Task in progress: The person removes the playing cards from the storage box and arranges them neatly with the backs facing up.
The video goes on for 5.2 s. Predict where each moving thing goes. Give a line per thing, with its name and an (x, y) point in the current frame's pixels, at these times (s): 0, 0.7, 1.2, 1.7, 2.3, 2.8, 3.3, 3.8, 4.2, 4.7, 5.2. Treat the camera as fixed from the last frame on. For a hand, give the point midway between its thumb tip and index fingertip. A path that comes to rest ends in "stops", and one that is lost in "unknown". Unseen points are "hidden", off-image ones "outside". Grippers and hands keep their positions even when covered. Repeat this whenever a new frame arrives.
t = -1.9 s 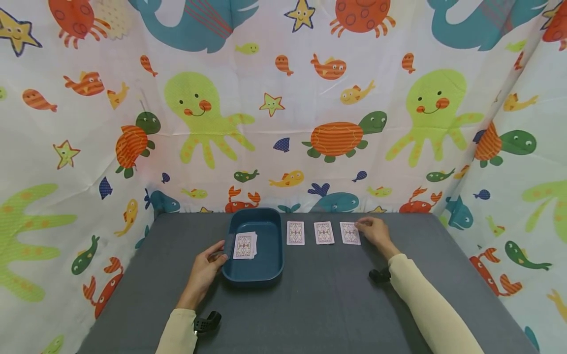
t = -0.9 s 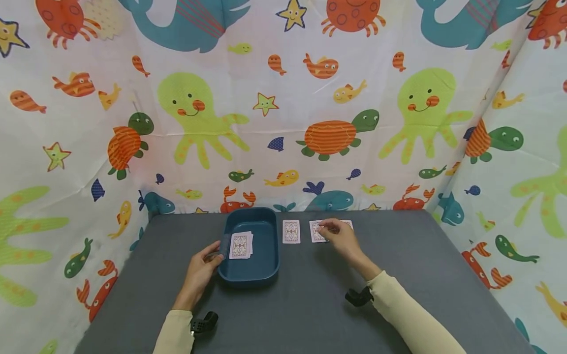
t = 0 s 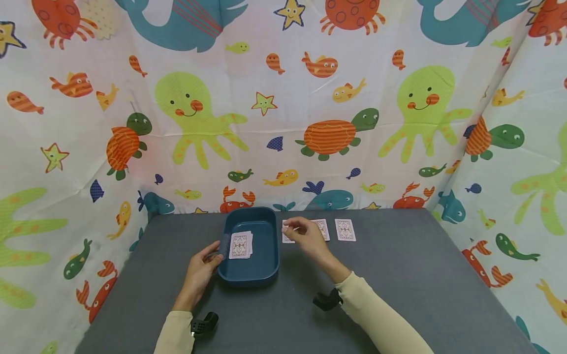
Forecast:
red-backed playing card: (239, 246) (239, 246) (239, 246) (239, 246) (239, 246) (239, 245) (238, 249) (238, 250) (239, 246) (238, 242) (238, 233)
right hand: (287, 226) (259, 224) (246, 230) (245, 233) (246, 236) (247, 236) (247, 240) (246, 245) (247, 240) (248, 230) (250, 221)

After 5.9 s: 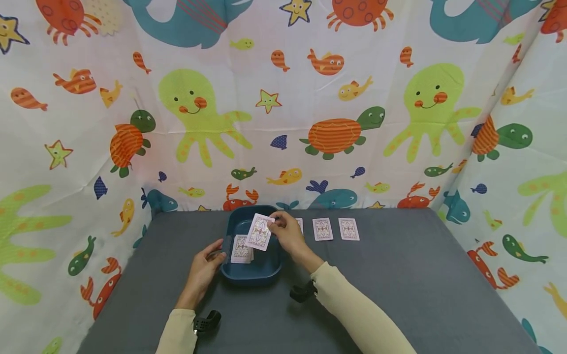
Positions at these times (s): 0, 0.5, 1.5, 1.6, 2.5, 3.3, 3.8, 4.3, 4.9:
red-backed playing card: (260, 232) (287, 235) (328, 237) (332, 237) (365, 235) (373, 230) stops
right hand: (271, 220) (298, 222) (337, 224) (341, 224) (372, 222) (377, 218) stops

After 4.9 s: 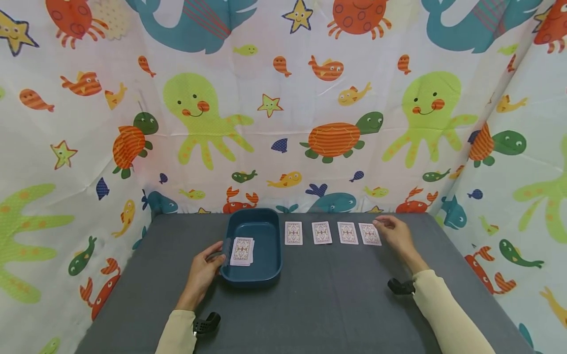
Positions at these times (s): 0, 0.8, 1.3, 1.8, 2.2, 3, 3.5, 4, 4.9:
right hand: (376, 220) (344, 228) (319, 229) (295, 227) (276, 227) (248, 235) (246, 237) (248, 241) (249, 245)

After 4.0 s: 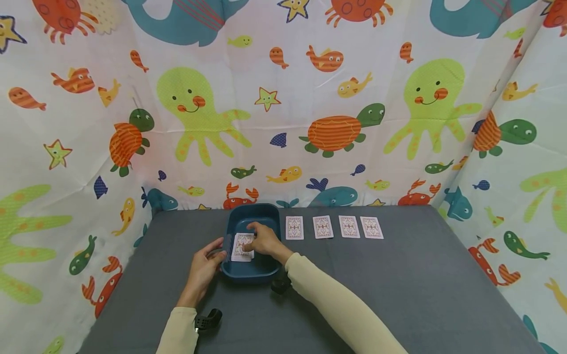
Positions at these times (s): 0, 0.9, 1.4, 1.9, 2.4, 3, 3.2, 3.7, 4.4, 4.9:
red-backed playing card: (243, 246) (243, 248) (243, 247) (244, 241) (239, 239) (240, 228) (243, 227) (257, 227) (288, 238) (301, 244)
right hand: (248, 237) (249, 241) (249, 244) (250, 237) (248, 227) (249, 216) (253, 215) (267, 215) (296, 226) (310, 233)

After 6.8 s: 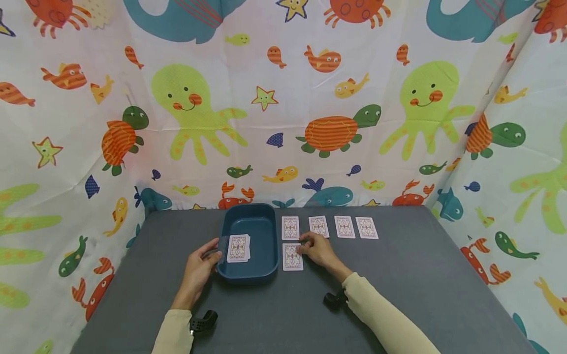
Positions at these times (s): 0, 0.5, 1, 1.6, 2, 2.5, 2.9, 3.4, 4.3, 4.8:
right hand: (301, 243) (303, 235) (302, 231) (298, 228) (293, 224) (275, 221) (261, 223) (249, 227) (241, 233) (243, 237)

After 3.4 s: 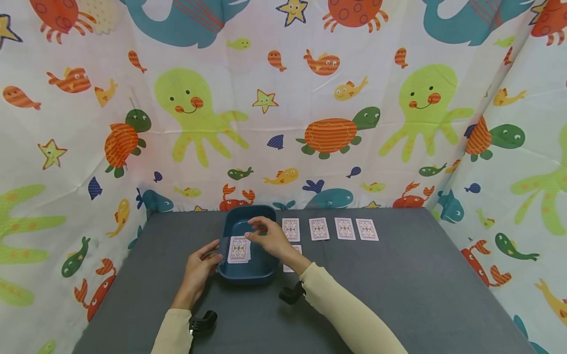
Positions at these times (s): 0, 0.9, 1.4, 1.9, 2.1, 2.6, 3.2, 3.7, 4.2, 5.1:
red-backed playing card: (238, 249) (238, 249) (238, 249) (239, 249) (239, 248) (241, 244) (237, 243) (237, 235) (252, 232) (283, 236)
right hand: (250, 228) (242, 234) (243, 239) (245, 243) (245, 244) (247, 241) (245, 231) (247, 223) (261, 220) (292, 223)

